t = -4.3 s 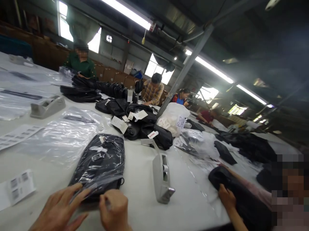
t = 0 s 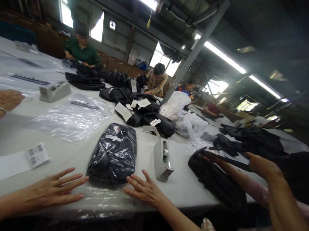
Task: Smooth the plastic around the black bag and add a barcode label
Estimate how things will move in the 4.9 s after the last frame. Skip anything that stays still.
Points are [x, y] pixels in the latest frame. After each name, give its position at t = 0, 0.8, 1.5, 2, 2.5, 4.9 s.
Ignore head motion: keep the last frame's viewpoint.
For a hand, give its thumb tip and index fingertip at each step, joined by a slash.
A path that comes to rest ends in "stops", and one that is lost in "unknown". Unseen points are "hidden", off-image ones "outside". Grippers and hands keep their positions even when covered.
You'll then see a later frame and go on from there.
clear plastic bag: [112, 163] [113, 156] [113, 158] [112, 160] [114, 160] hidden
left hand: [63, 190]/[80, 196] [82, 171]/[85, 178] [84, 164]/[89, 165] [90, 163]/[93, 160] [91, 168]/[96, 164] unknown
right hand: [135, 189]/[126, 189] [134, 175]/[130, 177] [136, 170]/[133, 179] [137, 174]/[133, 174] [132, 177]/[132, 181] [170, 181]/[168, 192]

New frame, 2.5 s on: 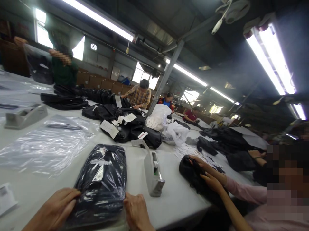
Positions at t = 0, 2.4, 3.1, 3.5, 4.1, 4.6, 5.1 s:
black bag: [101, 182] hidden [101, 173] stops
clear plastic bag: [101, 184] hidden [101, 175] stops
right hand: [124, 198]/[124, 203] [162, 192]/[161, 205] [118, 190]/[115, 192] [120, 187]/[114, 189] [128, 190]/[117, 181] [132, 162]/[120, 169] [134, 183]/[122, 183]

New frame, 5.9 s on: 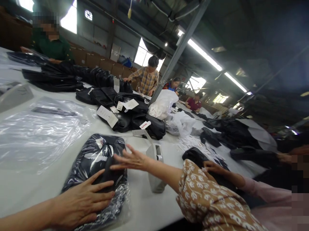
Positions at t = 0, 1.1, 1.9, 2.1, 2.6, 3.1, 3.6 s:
right hand: [125, 160]/[113, 166] [169, 168]/[171, 169] [167, 184]/[167, 190] [162, 190]/[163, 201] [111, 180]/[112, 172] [109, 168]/[120, 169] [98, 190]/[93, 183]

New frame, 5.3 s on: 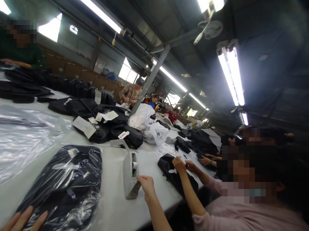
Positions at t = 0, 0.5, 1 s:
right hand: [136, 173]/[136, 182] [136, 189]/[135, 196] [117, 183]/[116, 190]

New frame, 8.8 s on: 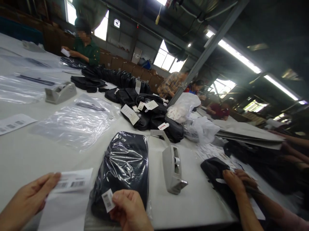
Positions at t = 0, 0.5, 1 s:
small barcode label: [109, 200] [114, 191] [143, 141]
right hand: [114, 194]/[113, 203] [118, 188]/[118, 194] [145, 140]/[144, 142]

